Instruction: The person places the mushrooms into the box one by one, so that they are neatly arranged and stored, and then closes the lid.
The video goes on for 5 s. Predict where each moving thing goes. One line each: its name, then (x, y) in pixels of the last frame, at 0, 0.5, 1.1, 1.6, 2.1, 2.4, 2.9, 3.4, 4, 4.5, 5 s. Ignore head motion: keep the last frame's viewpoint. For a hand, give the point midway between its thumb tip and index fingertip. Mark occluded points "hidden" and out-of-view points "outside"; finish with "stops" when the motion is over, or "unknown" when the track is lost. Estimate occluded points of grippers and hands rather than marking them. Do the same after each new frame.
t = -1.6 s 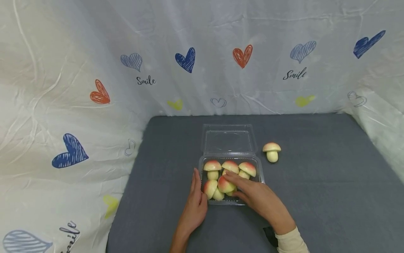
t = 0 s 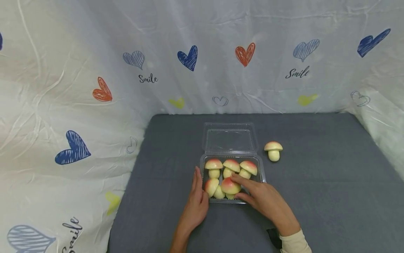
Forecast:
right hand: (232, 189) (232, 189) (241, 180) (258, 167) (266, 158) (270, 155) (272, 151) (274, 147) (272, 148) stops

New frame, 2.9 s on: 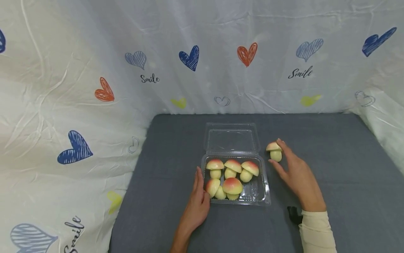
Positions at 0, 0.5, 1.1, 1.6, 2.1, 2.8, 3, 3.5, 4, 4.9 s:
red-capped yellow toy mushroom: (275, 150) (275, 150) (275, 150) (274, 151) (272, 150) (274, 151) (273, 152) (273, 155) (266, 163) (255, 177)
right hand: (274, 152) (275, 148) (274, 149) (272, 149) (271, 150) (273, 152) (272, 154) (272, 157) (265, 165) (254, 180)

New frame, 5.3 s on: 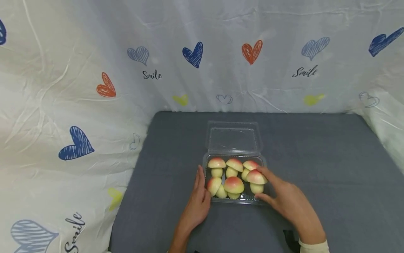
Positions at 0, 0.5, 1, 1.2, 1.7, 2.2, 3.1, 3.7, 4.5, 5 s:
left hand: (202, 178) (203, 178) (203, 178) (203, 178) (203, 178) (202, 178) (190, 149) (207, 144) (206, 147) (204, 152)
right hand: (255, 184) (255, 185) (256, 185) (256, 186) (255, 186) (256, 187) (271, 148) (259, 149) (261, 151) (260, 154)

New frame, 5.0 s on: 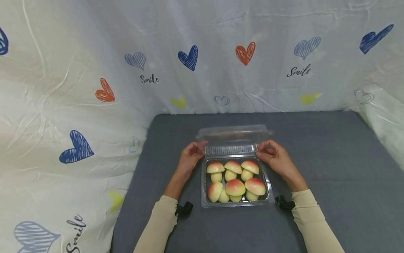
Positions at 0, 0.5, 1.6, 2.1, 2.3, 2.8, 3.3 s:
clear plastic hinged box lid: (233, 136) (235, 165) (235, 174) stops
left hand: (202, 152) (201, 156) (201, 174) (202, 196) (203, 202) (205, 199) (205, 198)
right hand: (257, 153) (262, 156) (265, 172) (268, 178) (268, 181) (266, 188) (266, 187)

